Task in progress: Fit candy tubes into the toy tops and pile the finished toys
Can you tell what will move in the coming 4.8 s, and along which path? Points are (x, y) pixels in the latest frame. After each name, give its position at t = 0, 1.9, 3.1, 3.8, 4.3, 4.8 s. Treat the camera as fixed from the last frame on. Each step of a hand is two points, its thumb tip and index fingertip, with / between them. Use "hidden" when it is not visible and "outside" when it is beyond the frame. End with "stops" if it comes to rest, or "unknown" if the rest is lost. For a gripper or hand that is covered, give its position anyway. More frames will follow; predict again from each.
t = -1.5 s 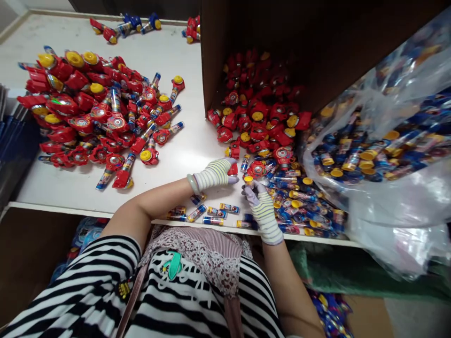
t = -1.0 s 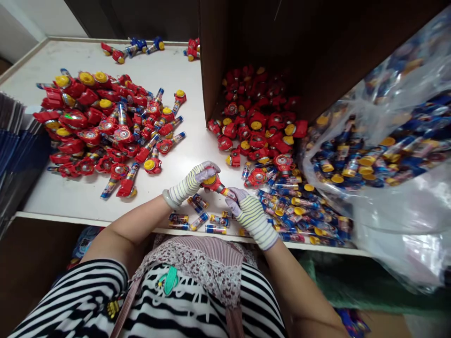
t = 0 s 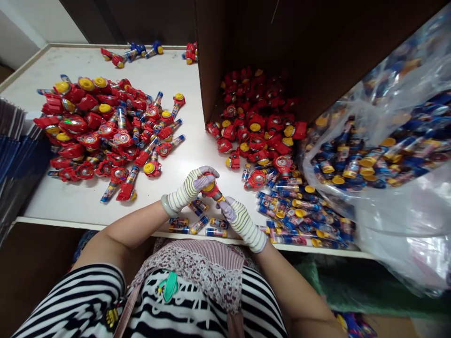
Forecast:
red toy top with yellow cap: (210, 189) (93, 123) stops
blue candy tube: (223, 204) (111, 112) stops
red toy top with yellow cap: (233, 161) (233, 161) (201, 182) (204, 190) (178, 162) hidden
blue candy tube: (246, 174) (246, 174) (224, 190) (221, 204) (201, 165) hidden
left hand: (215, 175)/(217, 176) (200, 134)/(192, 128) (209, 173)/(212, 174) (213, 180)/(215, 185) (178, 148)/(182, 152) (215, 145)/(216, 140)
right hand: (219, 199)/(218, 208) (250, 179)/(249, 175) (224, 193)/(222, 185) (220, 196)/(215, 206) (220, 202)/(222, 185) (286, 216)/(277, 203)

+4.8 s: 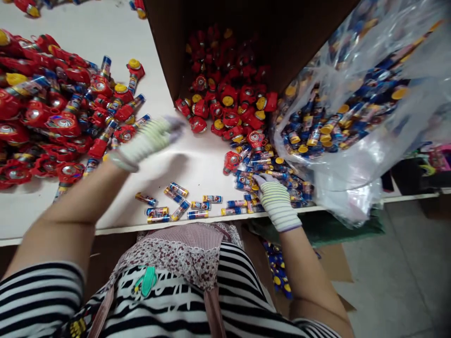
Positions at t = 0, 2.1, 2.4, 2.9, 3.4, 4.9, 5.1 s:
red toy top with yellow cap: (198, 125) (198, 125) (201, 122) (181, 154) (185, 167) hidden hidden
blue candy tube: hidden (222, 146) (218, 146) (203, 158) (202, 181) hidden hidden
left hand: (184, 122)/(185, 117) (166, 117)/(165, 98) (206, 133)/(202, 114) (177, 147)/(183, 142) (191, 155)/(192, 160) (70, 44)/(60, 48) (182, 115)/(180, 102)
right hand: (261, 186)/(253, 176) (225, 165)/(224, 158) (218, 150)/(215, 142) (211, 161)/(208, 153) (196, 181)/(197, 184) (238, 173)/(235, 167) (257, 163)/(254, 156)

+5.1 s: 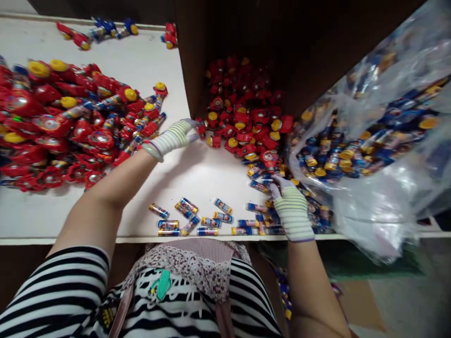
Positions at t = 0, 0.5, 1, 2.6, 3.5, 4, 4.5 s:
red toy top with yellow cap: (214, 141) (211, 162) (202, 173) hidden hidden hidden hidden
blue candy tube: hidden (242, 184) (222, 185) hidden hidden hidden hidden
red toy top with yellow cap: (201, 128) (201, 128) (201, 128) (201, 128) (207, 172) (201, 163) (196, 161)
left hand: (199, 133)/(198, 121) (214, 170)/(213, 154) (202, 163)/(205, 158) (184, 122)/(181, 107) (217, 172)/(210, 159) (212, 162)/(204, 149) (208, 159)/(200, 148)
right hand: (271, 183)/(268, 176) (241, 184)/(243, 179) (218, 188)/(216, 181) (262, 179)/(260, 172) (219, 176)/(216, 170) (215, 186)/(217, 179) (223, 184)/(222, 174)

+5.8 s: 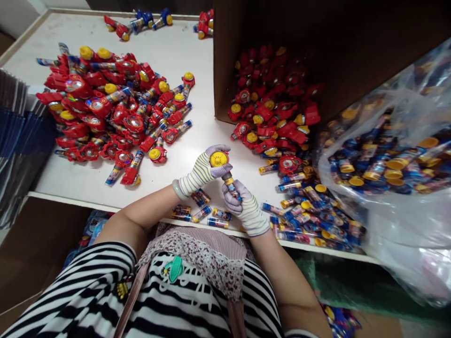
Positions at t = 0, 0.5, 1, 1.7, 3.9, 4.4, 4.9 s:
red toy top with yellow cap: (240, 131) (240, 131) (240, 131) (220, 142) hidden hidden hidden
red toy top with yellow cap: hidden hidden hidden (252, 146) (252, 146) (223, 162) (227, 170)
blue candy tube: hidden hidden hidden hidden hidden (256, 183) (245, 184)
left hand: (231, 166)/(227, 150) (231, 167)/(227, 150) (140, 73)/(117, 49) (229, 140)/(226, 136) (233, 140)/(235, 125) (225, 150)/(225, 154) (235, 163)/(232, 167)
right hand: (231, 177)/(219, 191) (226, 175)/(215, 190) (271, 178)/(270, 169) (244, 176)/(242, 167) (284, 185)/(279, 186) (251, 185)/(248, 176) (239, 186)/(239, 179)

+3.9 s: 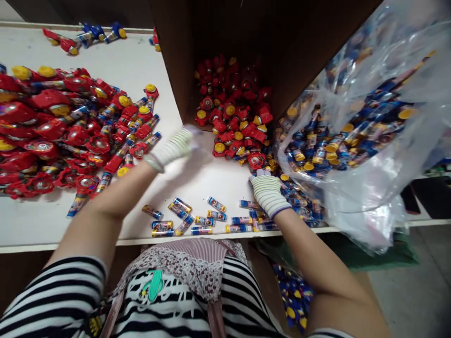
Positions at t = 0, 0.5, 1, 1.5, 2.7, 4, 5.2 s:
red toy top with yellow cap: (221, 149) (196, 168) (198, 176) (197, 183) hidden hidden hidden
blue candy tube: hidden (231, 182) (220, 185) (213, 201) hidden hidden hidden
red toy top with yellow cap: hidden hidden hidden hidden hidden (222, 164) (201, 181)
blue candy tube: hidden hidden hidden hidden hidden (235, 186) (215, 201)
left hand: (202, 145)/(202, 131) (196, 156)/(197, 159) (205, 168)/(204, 172) (211, 186)/(207, 186) (180, 131)/(180, 115) (222, 164)/(219, 156) (212, 188)/(212, 172)
right hand: (255, 179)/(252, 181) (227, 185)/(223, 177) (215, 189)/(215, 182) (210, 195)/(204, 207) (262, 183)/(259, 176) (231, 188)/(230, 180) (215, 193)/(208, 204)

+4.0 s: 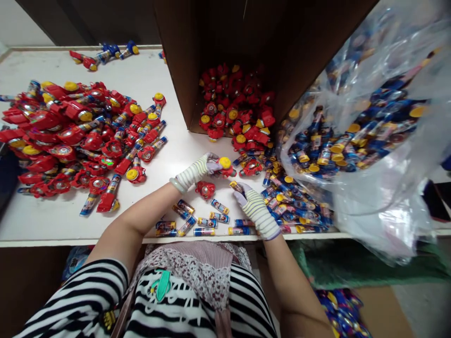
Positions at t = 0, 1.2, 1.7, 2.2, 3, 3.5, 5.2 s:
red toy top with yellow cap: (225, 166) (203, 181) (176, 152) hidden hidden hidden hidden
blue candy tube: (237, 188) (217, 201) (198, 165) hidden hidden hidden hidden
red toy top with yellow cap: (205, 190) (205, 190) (205, 190) (205, 190) (205, 190) (209, 175) hidden
left hand: (225, 166)/(221, 158) (214, 188)/(214, 172) (176, 147)/(174, 138) (148, 121)/(141, 114) (208, 184)/(216, 161) (216, 184)/(213, 167) (191, 140)/(190, 128)
right hand: (234, 190)/(233, 182) (217, 193)/(210, 205) (219, 189)/(216, 174) (253, 194)/(249, 189) (226, 183)/(224, 177) (224, 192)/(223, 184) (223, 208)/(222, 200)

